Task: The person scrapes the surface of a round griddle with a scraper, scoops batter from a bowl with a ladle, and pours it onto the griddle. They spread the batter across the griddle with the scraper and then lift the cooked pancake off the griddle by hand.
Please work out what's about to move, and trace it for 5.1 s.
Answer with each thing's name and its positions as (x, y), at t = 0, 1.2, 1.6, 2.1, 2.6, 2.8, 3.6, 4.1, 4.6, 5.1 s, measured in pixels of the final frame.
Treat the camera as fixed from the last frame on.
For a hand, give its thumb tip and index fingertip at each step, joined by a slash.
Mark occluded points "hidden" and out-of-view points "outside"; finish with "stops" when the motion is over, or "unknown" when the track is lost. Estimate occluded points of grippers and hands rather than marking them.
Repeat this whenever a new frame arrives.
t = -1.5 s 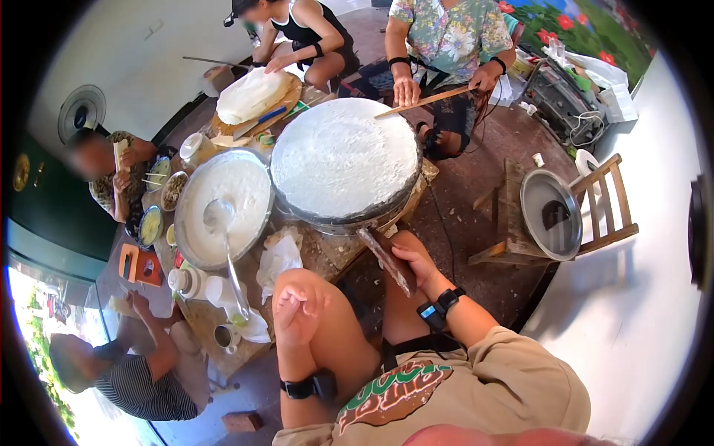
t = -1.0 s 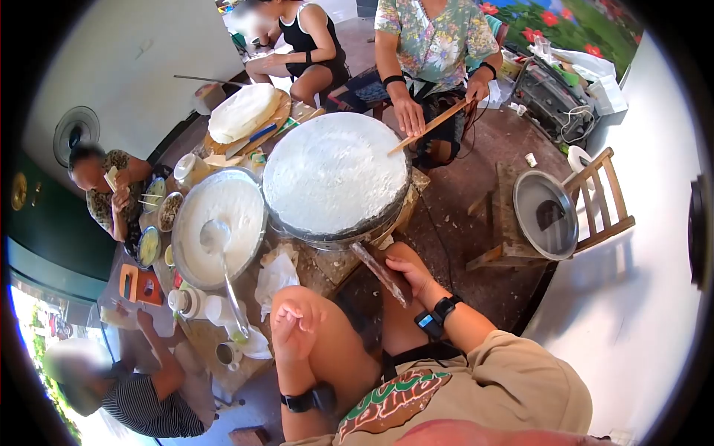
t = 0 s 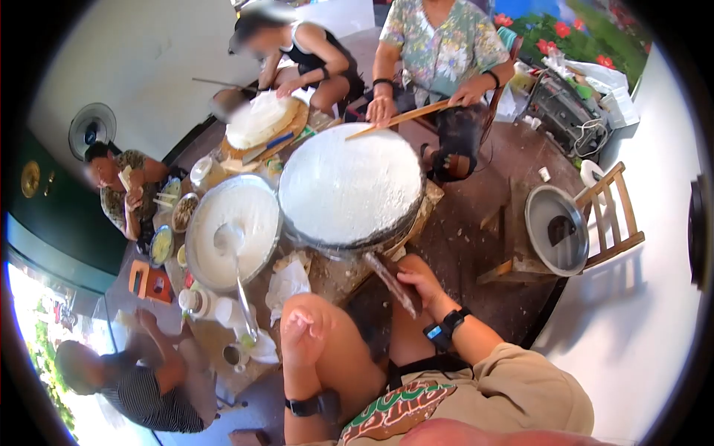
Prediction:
left hand: (299, 320)/(307, 323) (291, 326)/(302, 341) (296, 328)/(302, 346) (286, 325)/(292, 344) (285, 325)/(292, 338) (284, 323)/(292, 336) (297, 339)/(300, 341) (331, 345)/(333, 344) (342, 339)/(327, 348) (337, 326)/(334, 325)

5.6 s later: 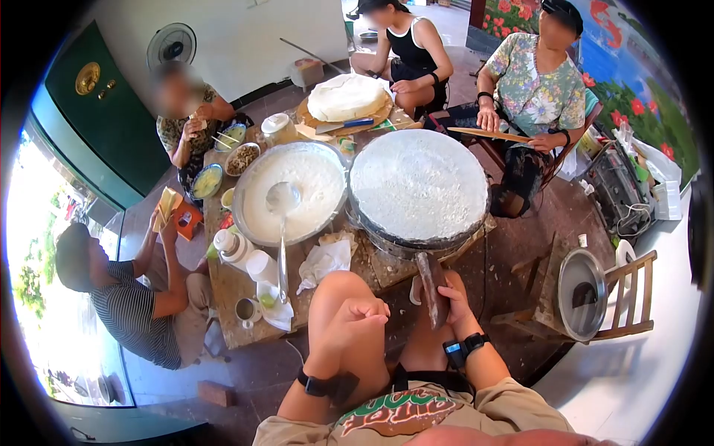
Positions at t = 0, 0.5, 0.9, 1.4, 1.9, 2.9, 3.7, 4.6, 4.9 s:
dark brown flat scraper: (431, 289) (431, 290) (431, 290) (432, 290) (431, 290) (433, 293) (446, 172) (433, 219) (423, 237)
left hand: (385, 320)/(365, 326) (383, 317)/(364, 321) (378, 312)/(375, 303) (377, 310)/(380, 314) (378, 309)/(373, 319) (410, 304)/(420, 272) (424, 170)/(428, 167) (411, 213)/(419, 211) (402, 230)/(412, 227)
right hand: (440, 289)/(431, 275) (441, 287)/(431, 274) (441, 288)/(432, 274) (441, 288)/(432, 273) (440, 288)/(432, 273) (442, 294)/(435, 276) (465, 176)/(458, 173) (455, 228)/(453, 226) (444, 247)/(443, 244)

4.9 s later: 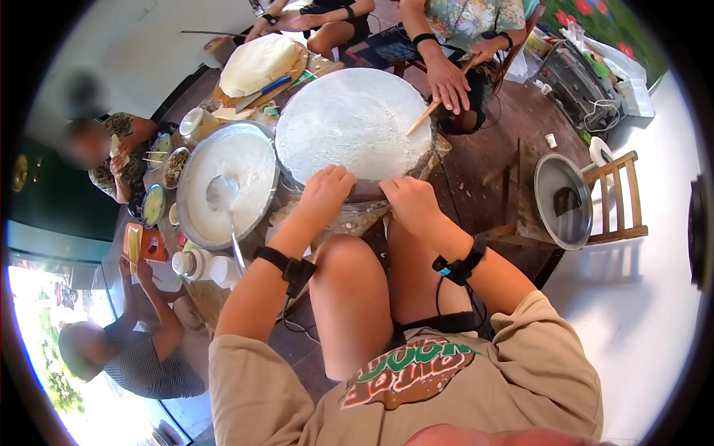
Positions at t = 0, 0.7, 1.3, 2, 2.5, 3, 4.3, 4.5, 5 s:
dark brown flat scraper: (366, 191) (297, 86) (292, 92) (284, 167) (350, 197) (328, 86) (322, 179) (335, 196) (346, 113)
left hand: (340, 190)/(350, 184) (276, 95)/(283, 85) (278, 97)/(279, 94) (267, 180)/(269, 175) (328, 213)/(328, 206) (297, 92)/(306, 89) (301, 189)/(302, 184) (313, 209)/(315, 204) (317, 125)/(321, 123)
right hand: (392, 195)/(390, 193) (318, 82)/(311, 81) (308, 91)/(308, 91) (303, 160)/(301, 159) (377, 192)/(364, 187) (347, 85)/(342, 84) (345, 174)/(341, 172) (358, 193)/(355, 190) (370, 106)/(362, 105)

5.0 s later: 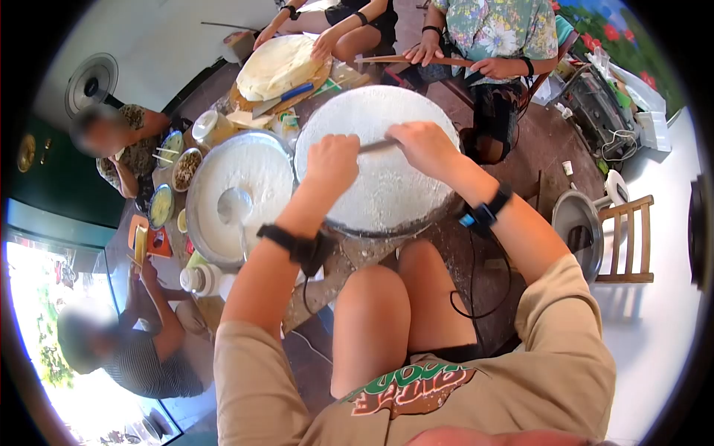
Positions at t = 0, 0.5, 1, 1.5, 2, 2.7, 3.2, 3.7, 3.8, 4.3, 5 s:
dark brown flat scraper: (376, 145) (358, 106) (355, 184) (390, 238) (391, 112) (376, 118) (382, 203) (395, 241) (402, 229) (399, 95) (404, 136)
left hand: (344, 155)/(348, 153) (331, 110)/(337, 107) (325, 191)/(331, 185) (358, 254)/(363, 245) (359, 115)/(364, 114) (347, 120)/(352, 119) (349, 209)/(354, 205) (359, 245)/(363, 243) (366, 235)/(372, 232) (373, 100)/(374, 100) (375, 140)/(380, 140)
right hand: (403, 141)/(395, 138) (378, 105)/(376, 104) (378, 182)/(377, 181) (420, 242)/(410, 234) (415, 112)/(406, 107) (398, 116)/(394, 113) (408, 204)/(405, 201) (422, 242)/(418, 238) (434, 230)/(429, 225) (418, 90)/(412, 88) (426, 134)/(422, 131)

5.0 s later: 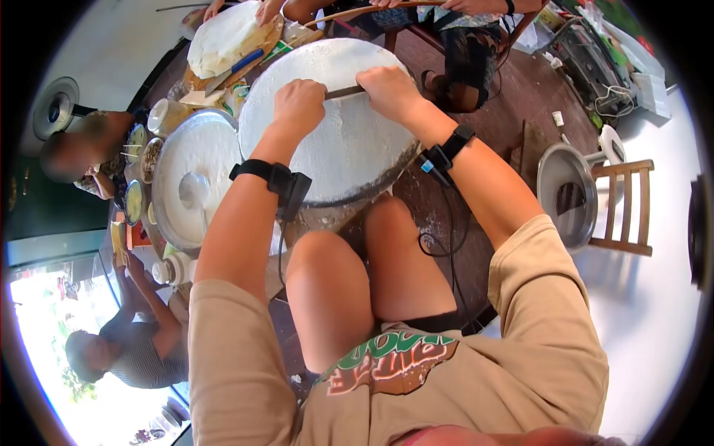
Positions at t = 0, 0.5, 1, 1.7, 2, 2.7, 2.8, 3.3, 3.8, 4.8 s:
dark brown flat scraper: (345, 93) (349, 167) (349, 210) (249, 78) (268, 60) (244, 113) (241, 128) (280, 192) (335, 212) (306, 166)
left hand: (311, 102)/(318, 100) (313, 172)/(326, 166) (314, 215)/(320, 211) (226, 89)/(236, 82) (250, 66)/(256, 62) (225, 120)/(233, 116) (222, 133)/(230, 130) (259, 204)/(261, 198) (306, 225)/(309, 221) (295, 360)/(307, 346)
right hand: (372, 86)/(367, 84) (380, 165)/(377, 163) (380, 220)/(378, 215) (273, 67)/(267, 65) (285, 52)/(279, 47) (260, 109)/(258, 108) (256, 123)/(256, 121) (303, 187)/(298, 185) (364, 213)/(357, 207) (347, 171)/(322, 159)

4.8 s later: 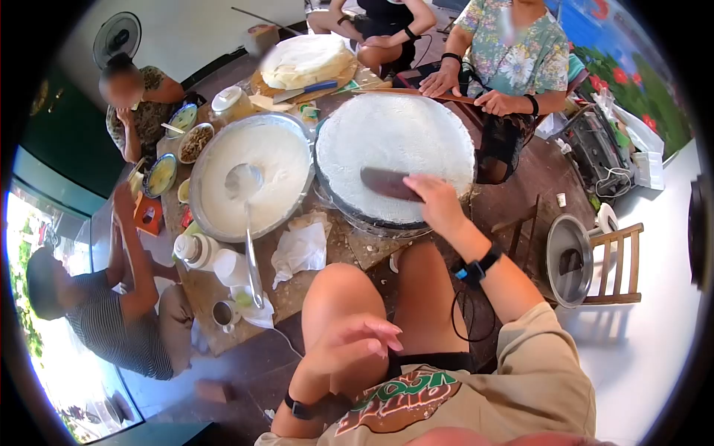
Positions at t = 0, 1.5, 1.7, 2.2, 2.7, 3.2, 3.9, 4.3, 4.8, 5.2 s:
dark brown flat scraper: (392, 184) (383, 216) (393, 226) (465, 264) (437, 298) (434, 296) (432, 293) stops
left hand: (378, 346)/(393, 331) (354, 312)/(370, 293) (354, 309)/(371, 292) (341, 309)/(359, 294) (348, 317)/(361, 295) (371, 410)/(391, 399) (356, 330)/(379, 315) (351, 316)/(371, 299) stops
right hand: (424, 197)/(409, 181) (417, 227)/(398, 210) (428, 240)/(409, 223) (475, 271)/(463, 274) (449, 302)/(436, 301) (447, 301)/(433, 294) (446, 298)/(429, 288) (444, 296)/(430, 279) (443, 291)/(434, 285) (440, 296)/(428, 285)

